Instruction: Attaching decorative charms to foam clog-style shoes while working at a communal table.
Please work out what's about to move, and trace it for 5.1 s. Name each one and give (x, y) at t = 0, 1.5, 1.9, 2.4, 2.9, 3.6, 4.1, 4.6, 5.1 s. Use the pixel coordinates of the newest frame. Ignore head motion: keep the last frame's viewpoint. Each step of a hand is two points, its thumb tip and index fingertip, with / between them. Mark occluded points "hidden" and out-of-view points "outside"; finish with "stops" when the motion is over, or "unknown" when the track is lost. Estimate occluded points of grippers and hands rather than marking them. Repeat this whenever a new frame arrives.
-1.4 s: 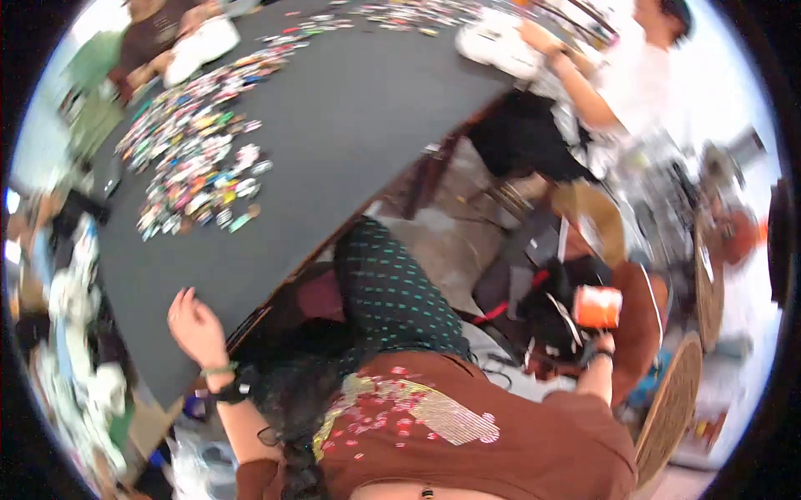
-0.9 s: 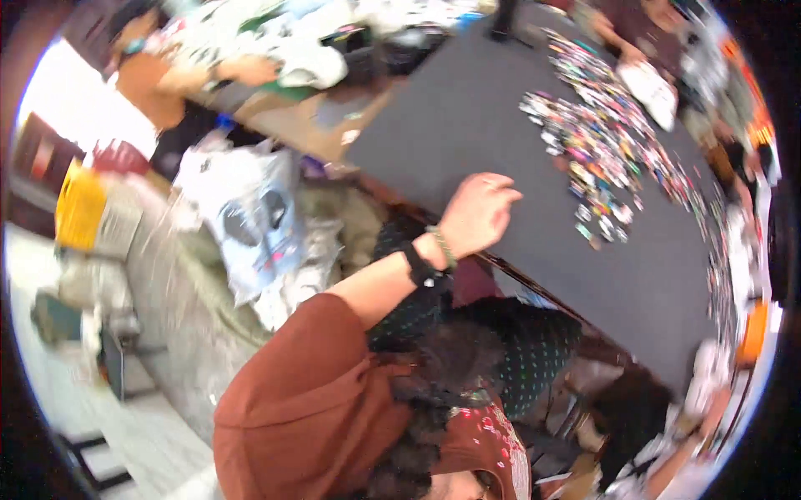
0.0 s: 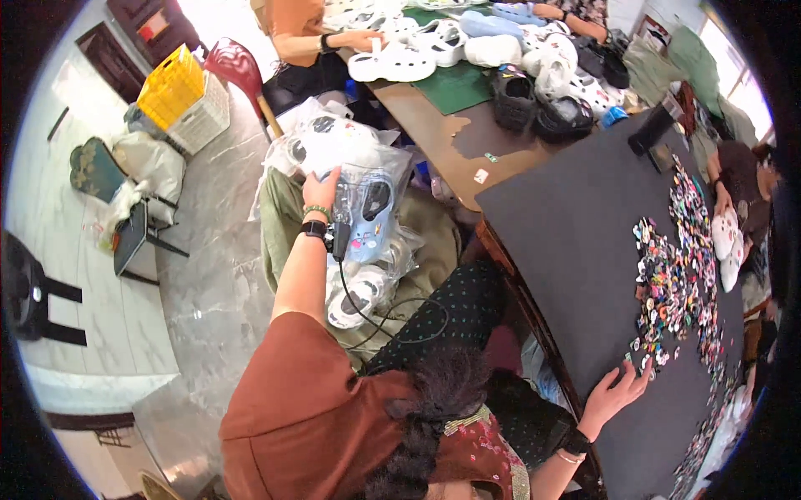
light blue clog (left shoe): (347, 219) (549, 230) (549, 230) (549, 230) (545, 227) (536, 233) (541, 348) (532, 383) (525, 385)
light blue clog (right shoe): (373, 215) (602, 255) (602, 255) (602, 255) (606, 239) (591, 243) (607, 318) (596, 353) (588, 355)
clear plastic shoe bag: (363, 200) (627, 320) (627, 320) (612, 293) (604, 275) (599, 282) (622, 364) (600, 359) (585, 358)
white cloud shoe charm: hidden hidden hidden hidden hidden hidden (514, 324) (512, 370) (506, 382)
left hand: (338, 170)/(310, 169) (633, 245)/(658, 222) (500, 210)/(489, 202) (508, 294)/(502, 317) (501, 292)/(496, 322) (471, 261)/(480, 288) (508, 221)/(523, 232) (534, 234)/(537, 235) (502, 211)/(514, 204)
right hand: (622, 373)/(631, 365) (613, 370)/(620, 364) (581, 363)/(592, 352) (585, 351)/(618, 322) (576, 275)/(597, 264) (566, 263)/(579, 257) (584, 381)/(605, 364) (573, 418)/(588, 411) (571, 421)/(586, 414)

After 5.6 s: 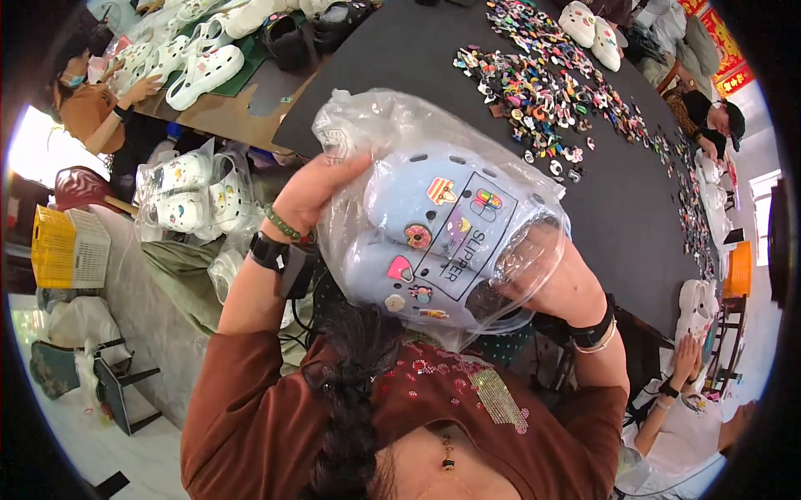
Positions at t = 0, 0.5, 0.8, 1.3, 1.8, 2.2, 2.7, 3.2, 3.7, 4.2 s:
light blue clog (left shoe): (419, 285) (477, 220) (470, 187) (439, 119) (427, 122) (432, 127) stops
light blue clog (right shoe): (457, 210) (544, 174) (537, 144) (513, 91) (491, 100) (496, 116) stops
clear plastic shoe bag: (432, 212) (278, 128) (259, 135) (291, 134) (306, 128) (302, 128) (265, 88) (272, 87) (263, 21) outside
white cloud shoe charm: (394, 302) (454, 200) (450, 155) (423, 73) (410, 76) stops
left hand: (357, 150)/(374, 148) (203, 145)/(212, 137) (206, 166)/(190, 160) (303, 183)/(255, 151) (321, 180)/(288, 149) (304, 170)/(294, 148) (238, 101)/(229, 103) (247, 105)/(245, 99) (236, 32)/(229, 25) (260, 24)/(250, 10)
right hand: (503, 279)/(508, 265) (531, 245)/(553, 240) (522, 213)/(547, 215) (483, 137)/(506, 148) (471, 126)/(490, 136) (577, 168)/(582, 158) (559, 204)/(560, 198) (556, 209)/(557, 202) stops

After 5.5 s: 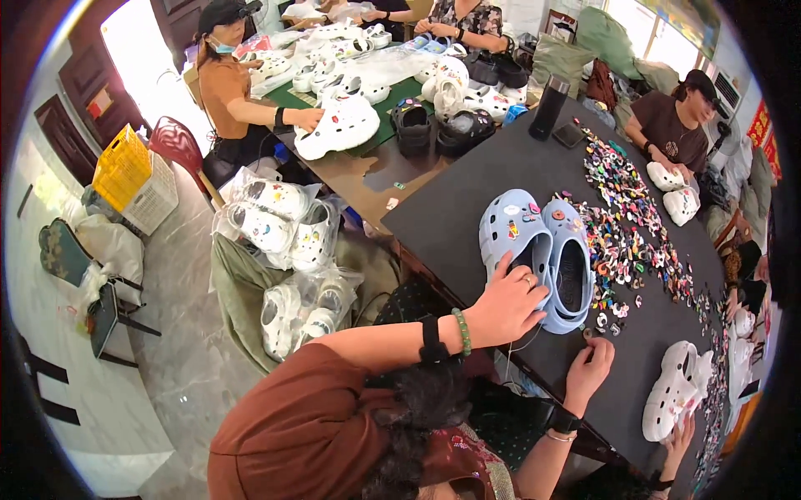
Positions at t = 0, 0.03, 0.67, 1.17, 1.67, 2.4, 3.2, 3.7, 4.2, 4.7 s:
light blue clog (right shoe): (568, 264) (568, 264) (568, 264) (566, 263) (565, 264) (581, 287) (568, 282) (565, 284) (563, 274) (562, 266)
cream white clogs with charms: (446, 84) (446, 84) (446, 84) (446, 84) (446, 84) (473, 85) (459, 85) (437, 75) (422, 80) (422, 80)
left hand: (540, 317)/(545, 292) (540, 317)/(545, 291) (528, 321)/(540, 292) (507, 318)/(518, 290) (490, 281)/(494, 267) (504, 108)/(507, 97) (444, 86)/(433, 89) (412, 59)/(400, 56) (416, 91)/(413, 85) (467, 242)/(459, 199)
right hand: (590, 350)/(592, 344) (590, 350)/(593, 344) (587, 340)/(598, 327) (577, 335)/(589, 309) (575, 340)/(587, 314) (584, 371)/(608, 348) (560, 360)/(592, 338) (564, 356)/(588, 336) (567, 349)/(584, 321) (566, 334)/(581, 309)

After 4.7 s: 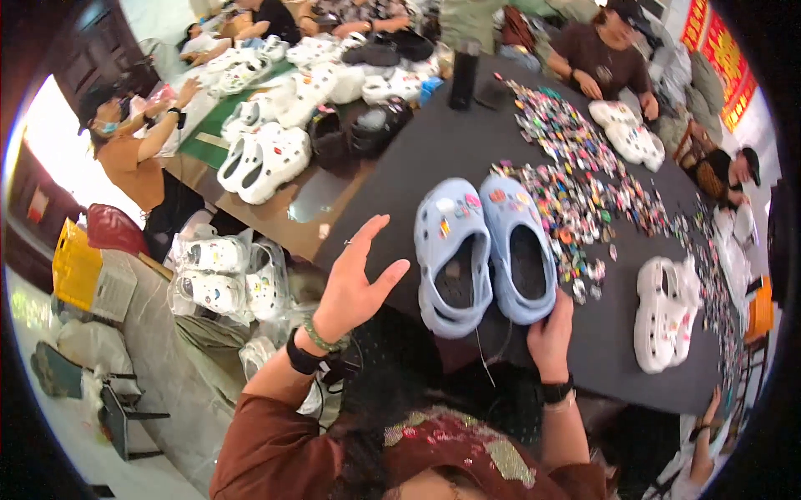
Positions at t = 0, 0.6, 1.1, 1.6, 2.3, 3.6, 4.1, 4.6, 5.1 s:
light blue clog (left shoe): (452, 254) (447, 245) (440, 232) (434, 224) (450, 218) (438, 213) (439, 217) (444, 217) (445, 217)
light blue clog (right shoe): (519, 247) (506, 254) (504, 265) (501, 261) (475, 287) stops
white cloud shoe charm: (444, 204) (446, 203) (452, 194) (454, 190) (486, 207) hidden hidden (485, 202) (483, 202)
left hand: (403, 268)/(382, 222) (454, 307)/(455, 269) (451, 289)/(458, 254) (461, 264)/(453, 244) (427, 260)/(440, 242) (464, 206)/(453, 218) (466, 215)/(456, 225) (469, 218)/(458, 231) (466, 221)/(453, 232)
right hand: (543, 315)/(552, 286) (523, 329)/(530, 304) (509, 342)/(507, 314) (509, 340)/(505, 316) (512, 343)/(511, 337) (487, 238)/(499, 212) (490, 241)/(499, 219) (494, 222)/(505, 202) (487, 212)/(485, 199)

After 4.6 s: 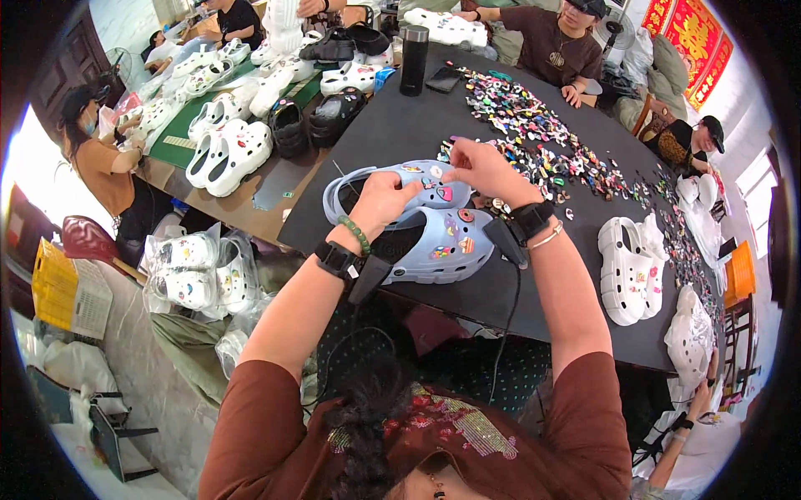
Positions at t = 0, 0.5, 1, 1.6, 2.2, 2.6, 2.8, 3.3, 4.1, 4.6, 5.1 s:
white cloud shoe charm: (437, 171) (436, 172) (435, 173) (431, 168) (431, 165) (459, 146) (499, 162) hidden hidden hidden hidden
left hand: (421, 186)/(412, 199) (419, 189)/(408, 201) (417, 189)/(407, 201) (416, 190)/(407, 201) (413, 188)/(410, 197) (417, 190)/(405, 204) (419, 186)/(406, 202) (417, 197)/(397, 182) (450, 235)/(449, 223) (445, 238)/(450, 224) (448, 241)/(453, 227)
right hand: (446, 187)/(455, 168) (439, 180)/(436, 168) (439, 187)/(436, 170) (433, 172)/(433, 167) (429, 159)/(432, 159) (461, 143)/(462, 152) (502, 150)/(501, 156) (512, 213)/(523, 202) (459, 259)/(469, 227) (460, 250)/(469, 235) (462, 239)/(468, 237)

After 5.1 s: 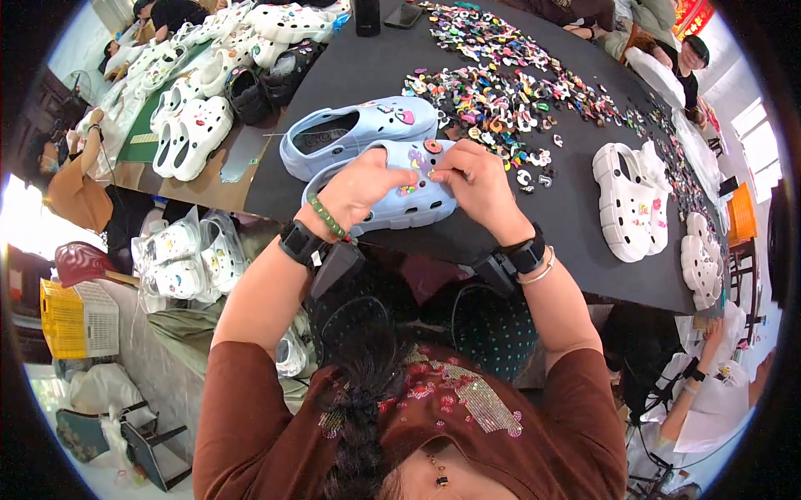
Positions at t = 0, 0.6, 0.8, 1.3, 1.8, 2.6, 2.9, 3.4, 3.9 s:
right hand: (435, 175)/(443, 173) (435, 200)/(436, 160) (438, 195)/(436, 163) (443, 183)/(446, 172) (430, 192)/(436, 175) (443, 177)/(445, 173) (440, 178)/(444, 173) (437, 184)/(444, 159) (444, 190)/(451, 181)

